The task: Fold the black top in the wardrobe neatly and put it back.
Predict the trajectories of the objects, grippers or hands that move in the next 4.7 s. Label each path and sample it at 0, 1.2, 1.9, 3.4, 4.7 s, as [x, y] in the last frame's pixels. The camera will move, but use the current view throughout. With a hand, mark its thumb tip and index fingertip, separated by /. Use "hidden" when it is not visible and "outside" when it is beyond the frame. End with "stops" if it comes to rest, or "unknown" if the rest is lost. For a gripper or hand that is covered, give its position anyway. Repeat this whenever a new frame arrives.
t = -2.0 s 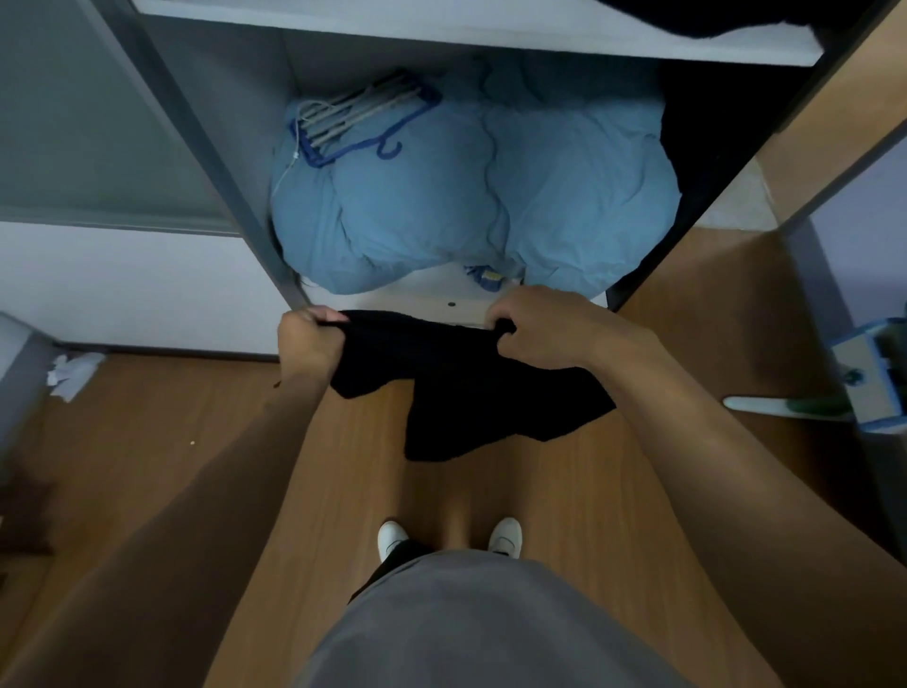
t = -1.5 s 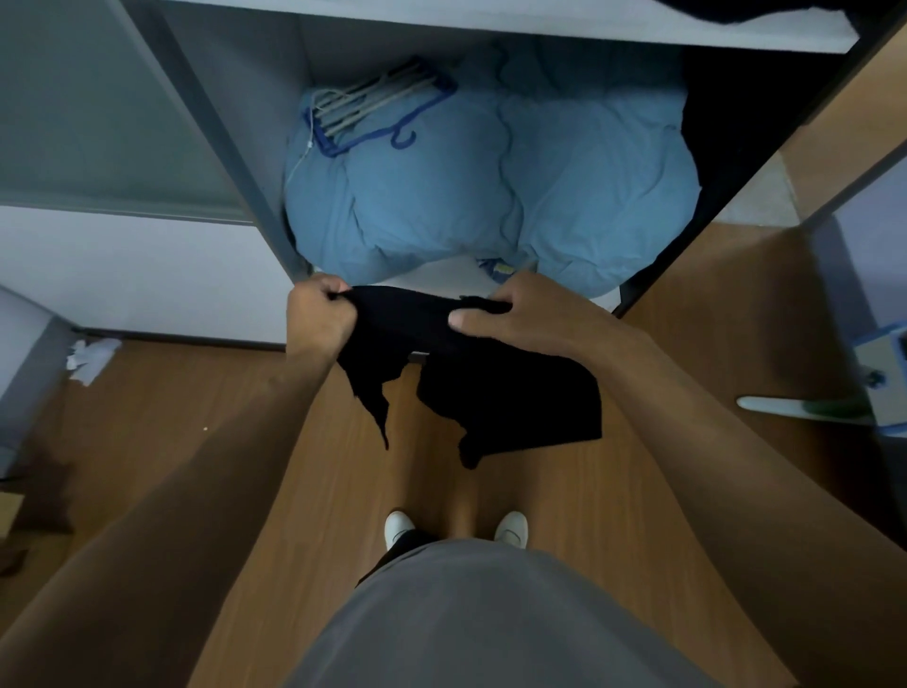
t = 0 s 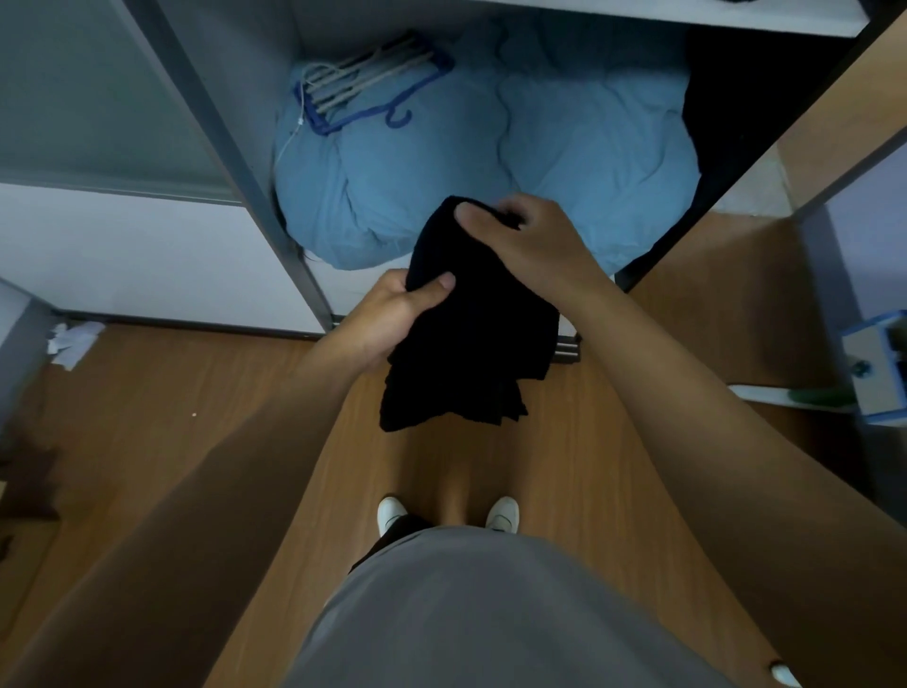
black top: [468, 323] [460, 334] [477, 344] [485, 321] [475, 280]
left hand: [454, 274]/[467, 287] [432, 239]/[466, 263] [461, 273]/[468, 282] [412, 292]/[434, 246] [407, 191]/[419, 188]
right hand: [456, 209]/[485, 243] [471, 323]/[475, 299] [507, 300]/[505, 307] [571, 266]/[565, 274] [604, 212]/[570, 216]

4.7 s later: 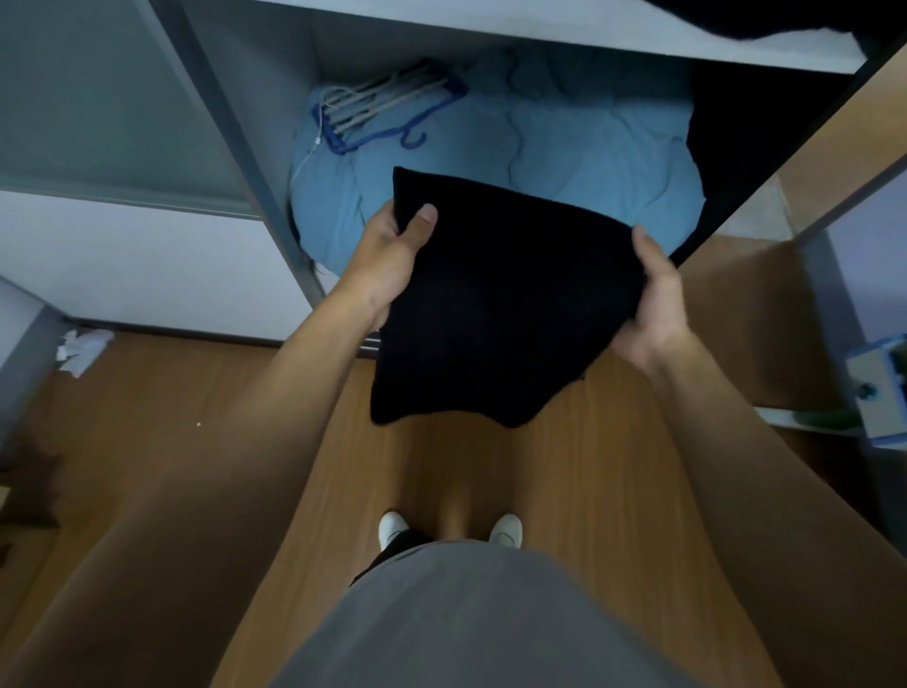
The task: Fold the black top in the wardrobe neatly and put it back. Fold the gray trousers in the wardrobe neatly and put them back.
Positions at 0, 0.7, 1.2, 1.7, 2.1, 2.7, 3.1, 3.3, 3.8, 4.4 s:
black top: [496, 295] [465, 354] [393, 340] [338, 135] outside outside outside outside outside outside
left hand: [430, 209]/[440, 207] [403, 323]/[401, 292] [341, 330]/[341, 253] [260, 103]/[239, 101] outside outside outside outside outside outside
right hand: [619, 233]/[586, 236] [534, 301]/[530, 304] [477, 338]/[472, 308] [451, 96]/[442, 83] outside outside outside outside outside outside

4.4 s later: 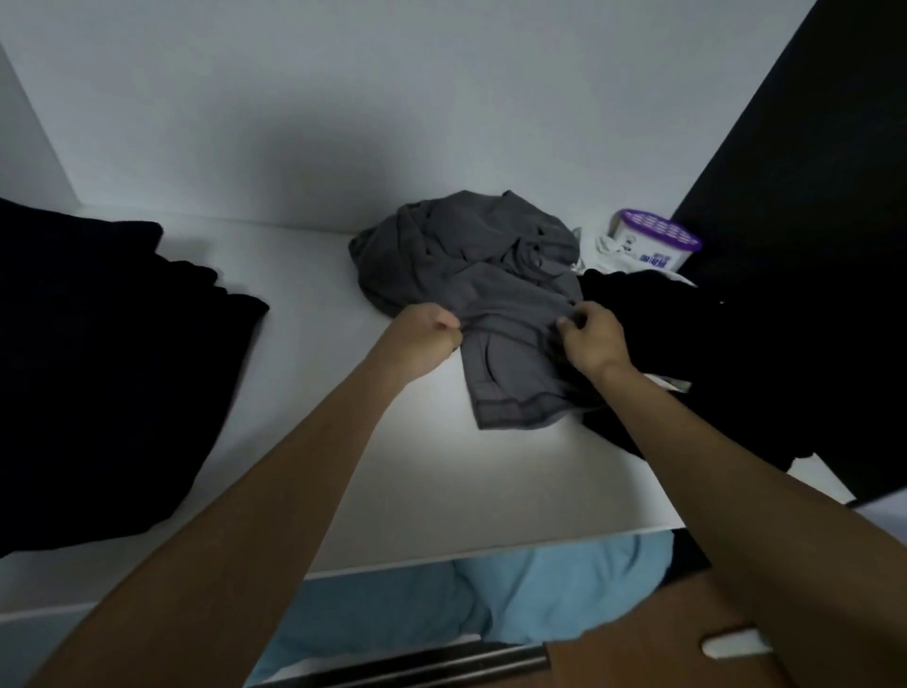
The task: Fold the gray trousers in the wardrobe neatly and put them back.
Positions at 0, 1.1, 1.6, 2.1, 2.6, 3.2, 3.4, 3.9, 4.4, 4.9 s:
gray trousers: [489, 291] hidden outside hidden hidden hidden hidden hidden hidden hidden
left hand: [450, 339]/[452, 347] [641, 597]/[604, 539] [601, 660]/[560, 621] outside outside unknown
right hand: [559, 319]/[562, 323] [631, 449]/[613, 395] [706, 660]/[696, 649] outside outside outside outside outside outside outside

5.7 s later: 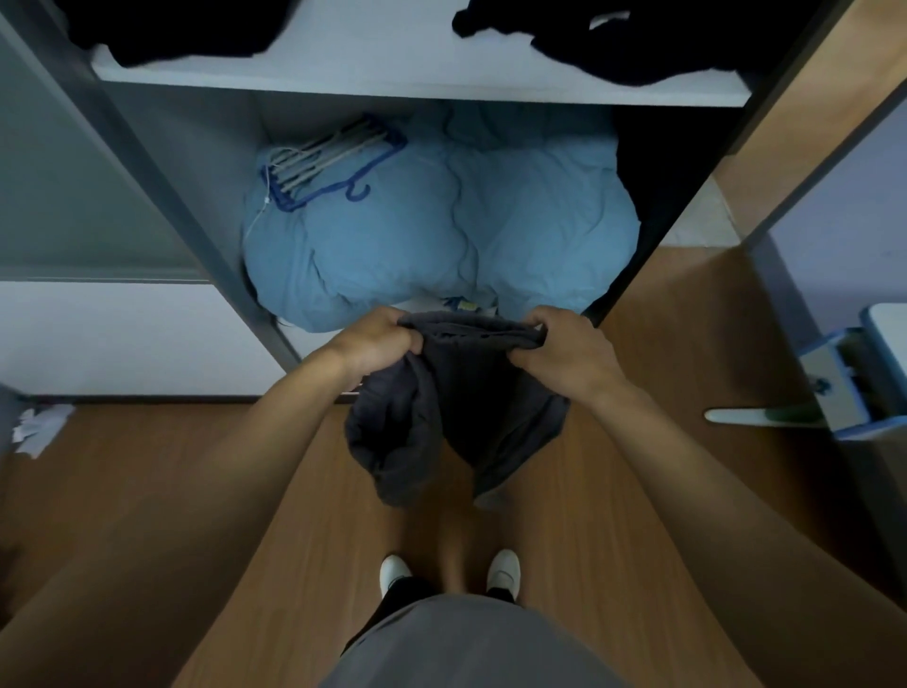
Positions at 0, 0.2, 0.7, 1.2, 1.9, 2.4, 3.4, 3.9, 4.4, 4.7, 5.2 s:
gray trousers: [453, 390] [475, 392] [463, 387] [452, 379] [517, 406] [477, 392] [494, 370] [512, 379] [481, 375] [494, 380] [484, 418]
left hand: [411, 349]/[429, 347] [423, 339]/[447, 321] [448, 342]/[459, 325] [414, 331]/[423, 325] [467, 366]/[465, 333] [479, 328]/[467, 318] [444, 284]/[449, 281] [472, 330]/[475, 321] [431, 316]/[454, 332] [457, 329]/[461, 327] [451, 369]/[460, 368]
right hand: [510, 353]/[517, 345] [504, 355]/[517, 358] [485, 349]/[496, 344] [509, 369]/[507, 347] [582, 354]/[555, 310] [498, 406]/[559, 323] [546, 312]/[537, 302] [596, 289]/[569, 294] [542, 317]/[533, 310] [573, 295]/[542, 298] [518, 339]/[506, 340]

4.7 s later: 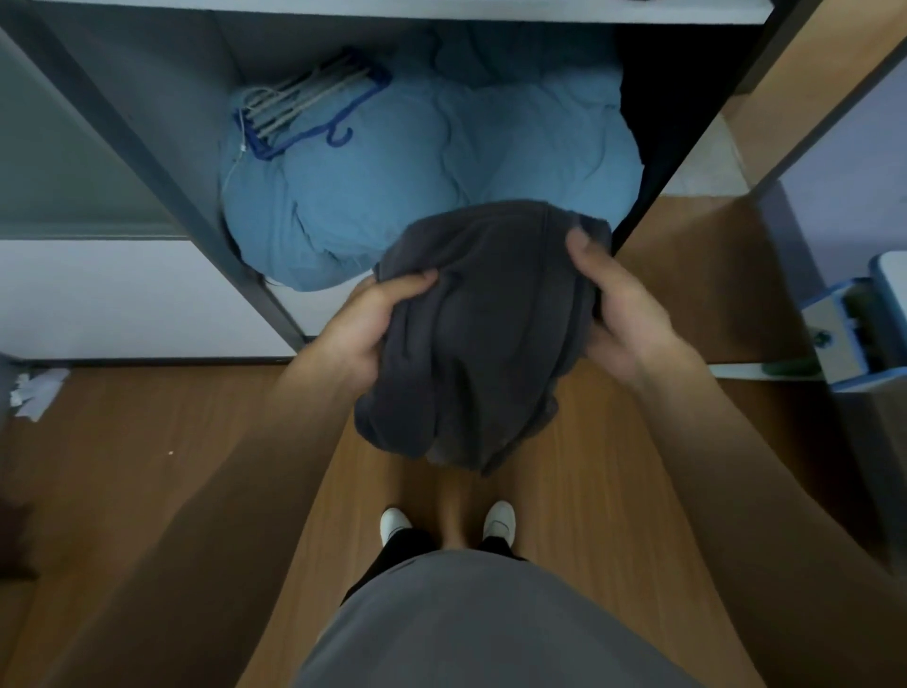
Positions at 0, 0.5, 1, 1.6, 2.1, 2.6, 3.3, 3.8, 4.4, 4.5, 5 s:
gray trousers: [479, 333] [469, 374] [447, 339] [455, 354] [471, 345] [432, 322] [453, 358] [435, 340] [448, 332] [450, 326] [425, 321]
left hand: [438, 279]/[445, 278] [433, 323]/[444, 322] [371, 251]/[414, 260] [380, 250]/[430, 270] [390, 287]/[403, 276] [311, 242]/[372, 249] [406, 293]/[414, 296] [378, 277]/[386, 278] [371, 301]/[373, 251] [370, 297]/[376, 251] [345, 269]/[355, 217]
right hand: [563, 237]/[531, 244] [504, 289]/[493, 292] [496, 310]/[500, 283] [483, 320]/[483, 308] [563, 282]/[548, 284] [512, 295]/[502, 275] [514, 312]/[503, 299] [488, 303]/[469, 286] [531, 311]/[519, 292] [537, 300]/[534, 279] [496, 289]/[493, 249]

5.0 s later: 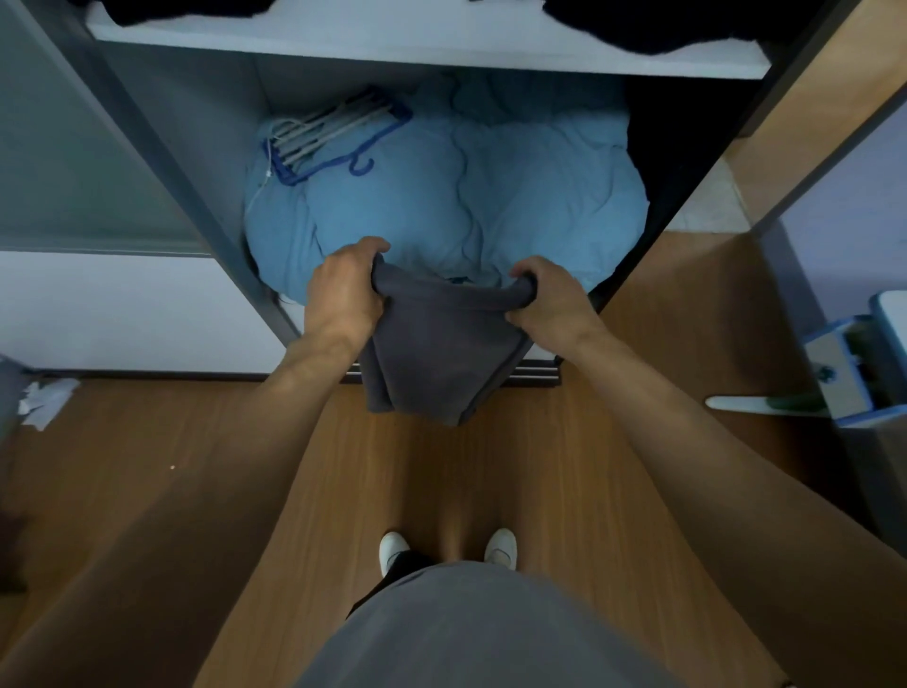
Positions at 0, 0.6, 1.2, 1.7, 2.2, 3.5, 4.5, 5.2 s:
gray trousers: [442, 340] [451, 335] [478, 333] [443, 336] [476, 365] [375, 323] outside outside
left hand: [369, 289]/[381, 242] [424, 314]/[408, 297] [445, 261]/[461, 265] [380, 229]/[396, 247] [415, 326]/[423, 315] [332, 272]/[323, 232] outside outside
right hand: [511, 313]/[509, 275] [513, 271]/[504, 259] [565, 266]/[554, 283] [503, 312]/[502, 297] [523, 280]/[501, 285] [425, 334]/[471, 254] outside outside

